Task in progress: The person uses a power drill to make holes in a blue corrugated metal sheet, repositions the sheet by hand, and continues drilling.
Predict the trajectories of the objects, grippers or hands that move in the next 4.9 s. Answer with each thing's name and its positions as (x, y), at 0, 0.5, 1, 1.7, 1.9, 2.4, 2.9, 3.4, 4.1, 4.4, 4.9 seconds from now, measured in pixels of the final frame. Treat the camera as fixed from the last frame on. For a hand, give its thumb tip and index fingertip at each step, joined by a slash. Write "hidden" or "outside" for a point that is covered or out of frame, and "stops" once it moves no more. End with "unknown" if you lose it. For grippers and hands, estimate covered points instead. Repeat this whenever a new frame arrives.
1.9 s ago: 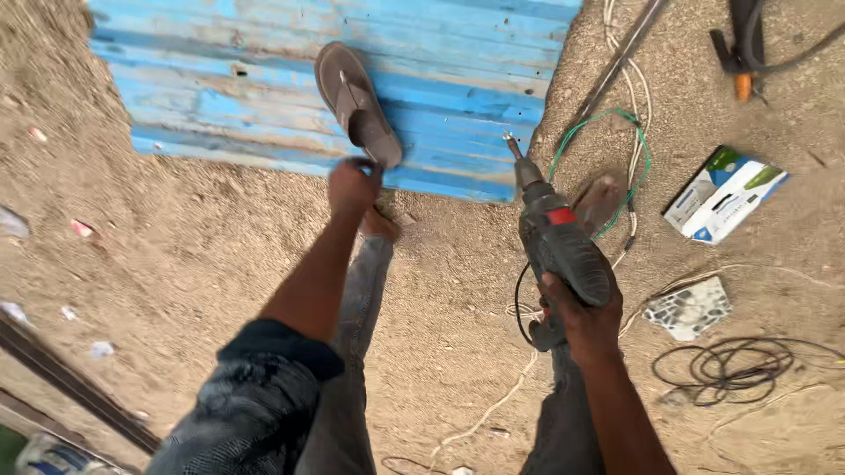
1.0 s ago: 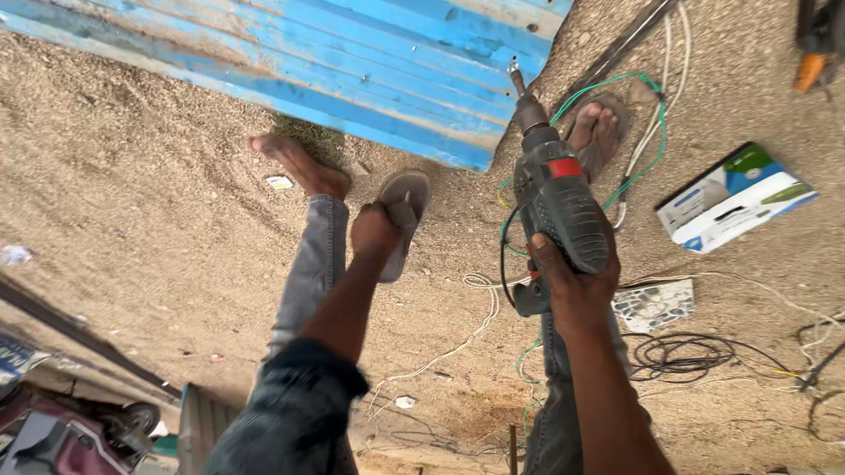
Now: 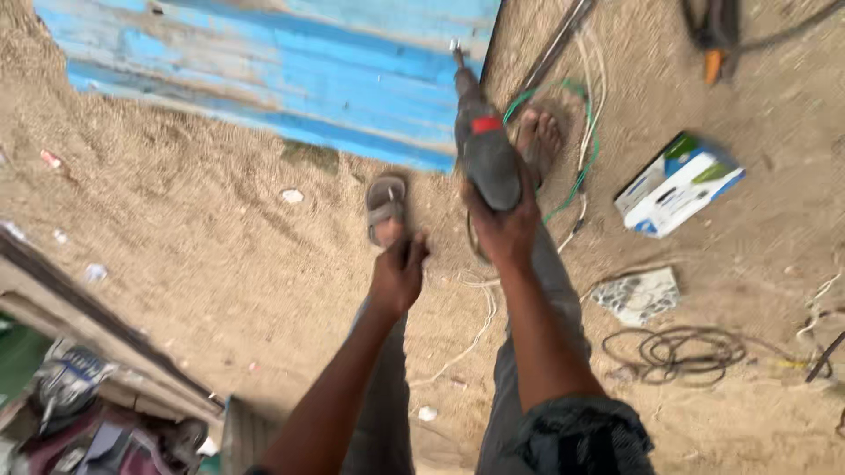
grey power drill with red label: (487, 152) (535, 163) (543, 167) (578, 139) (592, 128) (650, 84) (695, 50) outside stops
blue corrugated metal sheet: (271, 66) (271, 66) (370, 57) (334, 37) (298, 38) (298, 38) (298, 38) (244, 26) (302, 55) (291, 55) (274, 45)
left hand: (421, 240)/(422, 248) (385, 179)/(393, 196) (395, 121)/(417, 140) (373, 114)/(360, 137) (399, 56)/(371, 46) outside outside (248, 71)/(249, 109) (287, 106)/(300, 119) (278, 104)/(298, 120) (269, 108)/(283, 118)
right hand: (467, 186)/(510, 148) (507, 194)/(549, 160) (517, 200)/(561, 172) (542, 173)/(590, 144) (557, 165)/(601, 133) (655, 161)/(713, 125) (649, 100)/(685, 59) (601, 14)/outside outside outside outside

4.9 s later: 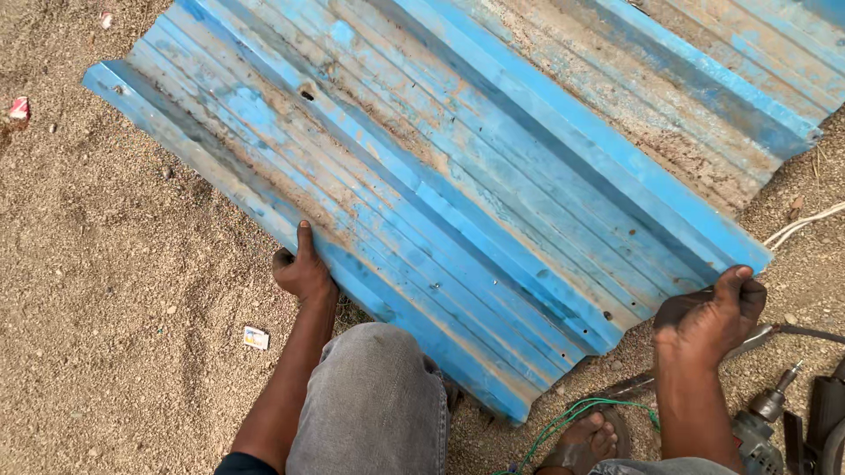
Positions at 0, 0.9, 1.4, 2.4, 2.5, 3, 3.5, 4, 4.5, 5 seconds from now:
grey power drill with red label: (753, 442) (753, 442) (753, 442) (753, 442) (753, 442) (753, 442) (753, 442) (753, 442) (829, 442) outside
blue corrugated metal sheet: (422, 185) (417, 167) (465, 135) (437, 123) (435, 122) (500, 99) (493, 95) (462, 97) (388, 127) (335, 167)
left hand: (303, 224)/(302, 240) (299, 212)/(302, 241) outside unknown
right hand: (743, 269)/(734, 278) (642, 162)/(652, 152) (615, 179)/(623, 127) (707, 210)/(739, 201) (680, 200)/(707, 193) (646, 201)/(688, 199) (641, 206)/(700, 184) (708, 339)/(806, 356) (627, 433)/(709, 442) outside

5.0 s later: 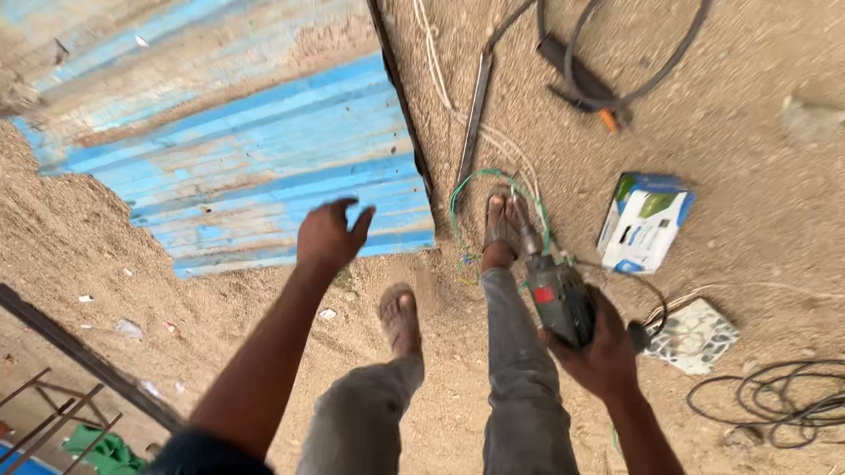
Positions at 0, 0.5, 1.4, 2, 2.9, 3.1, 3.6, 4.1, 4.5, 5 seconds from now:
grey power drill with red label: (560, 301) (551, 301) (378, 169) (341, 77) (362, 51) (353, 36) (343, 21) (351, 36) (364, 45) (356, 85)
left hand: (374, 209)/(354, 200) (392, 293)/(381, 287) (401, 180)/(387, 219) (368, 108)/(359, 143) (367, 85)/(374, 114) (352, 71)/(373, 111) (360, 60)/(374, 110) (355, 72)/(385, 106) (375, 75)/(409, 98) (314, 99)/(334, 102)
right hand: (544, 336)/(591, 285) (540, 344)/(579, 277) (390, 238)/(418, 166) (371, 147)/(394, 86) (374, 94)/(388, 60) (375, 95)/(387, 60) (369, 88)/(380, 39) (376, 87)/(383, 47) (392, 77)/(386, 58) (382, 163)/(407, 86)

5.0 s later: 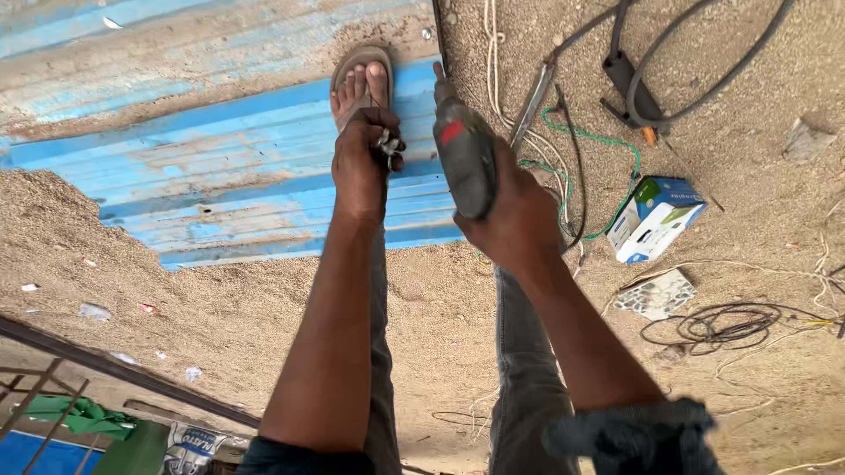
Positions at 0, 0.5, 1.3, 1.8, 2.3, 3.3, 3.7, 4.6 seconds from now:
grey power drill with red label: (463, 156) (548, 325) (501, 308) (466, 282) (458, 206) (455, 183) stops
handful of metal screws: (388, 145) (476, 191) (447, 195) hidden hidden hidden hidden hidden
left hand: (374, 126)/(396, 129) (486, 163)/(493, 160) (456, 160)/(464, 180) (426, 163)/(444, 173) (432, 182)/(428, 196) (473, 189)/(438, 225) (459, 180)/(448, 201) (439, 169)/(460, 182)
right hand: (457, 213)/(496, 133) (525, 372)/(580, 309) (483, 357)/(525, 299) (447, 328)/(495, 273) (442, 252)/(486, 199) (444, 221)/(485, 178) (445, 238)/(479, 178) (452, 203)/(467, 170)

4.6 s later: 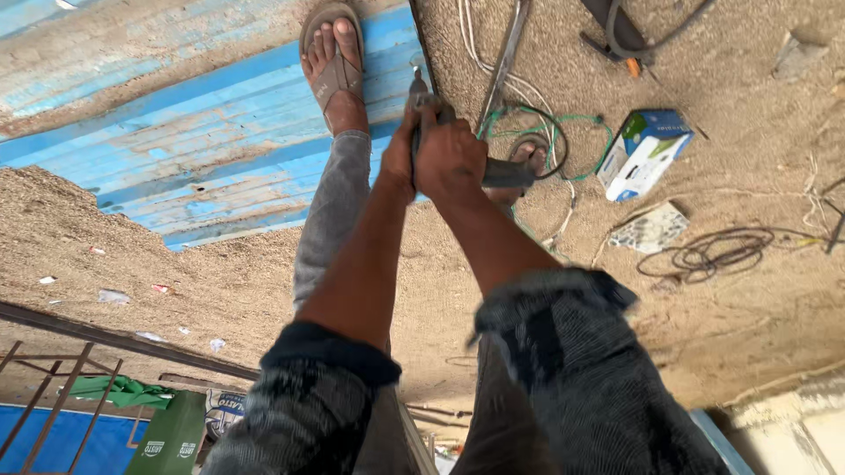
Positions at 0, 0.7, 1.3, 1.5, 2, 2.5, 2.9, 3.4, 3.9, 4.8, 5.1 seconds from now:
grey power drill with red label: (428, 121) (432, 132) (537, 292) (542, 328) (525, 347) (508, 350) (493, 342) (499, 329) (475, 293) (456, 220) (453, 217)
handful of metal screws: hidden hidden (425, 165) (442, 195) (429, 218) (418, 239) (396, 235) (404, 241) (423, 209) hidden hidden
left hand: (408, 115)/(434, 128) (391, 114)/(389, 135) (446, 157)/(447, 154) (454, 184)/(457, 180) (438, 213)/(442, 206) (412, 229)/(423, 222) (398, 223)/(404, 217) (397, 225)/(411, 223) (407, 186)/(427, 178) (431, 135)/(415, 154) (431, 137)/(417, 157)
right hand: (425, 149)/(436, 112) (445, 184)/(447, 107) (527, 339)/(572, 268) (533, 375)/(575, 302) (528, 390)/(552, 324) (509, 389)/(525, 330) (498, 385)/(511, 324) (501, 375)/(515, 309) (479, 335)/(495, 274) (456, 260)/(474, 206) (453, 255)/(468, 202)

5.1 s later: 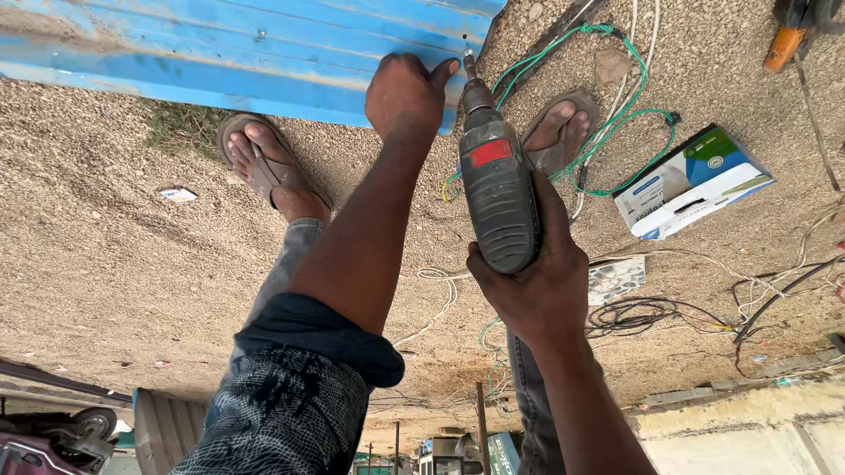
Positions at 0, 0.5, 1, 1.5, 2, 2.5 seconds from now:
grey power drill with red label: (498, 185) (500, 175) (485, 167) (480, 174) (480, 174) (486, 161)
left hand: (456, 65)/(423, 89) (455, 68)/(422, 92) (450, 72)/(420, 99) (520, 175)/(470, 205) (508, 167)/(475, 196) (502, 139)/(482, 177)
right hand: (474, 244)/(535, 166) (475, 239)/(536, 162) (460, 230)/(528, 155) (460, 243)/(521, 174) (456, 238)/(515, 165) (471, 234)/(525, 148)

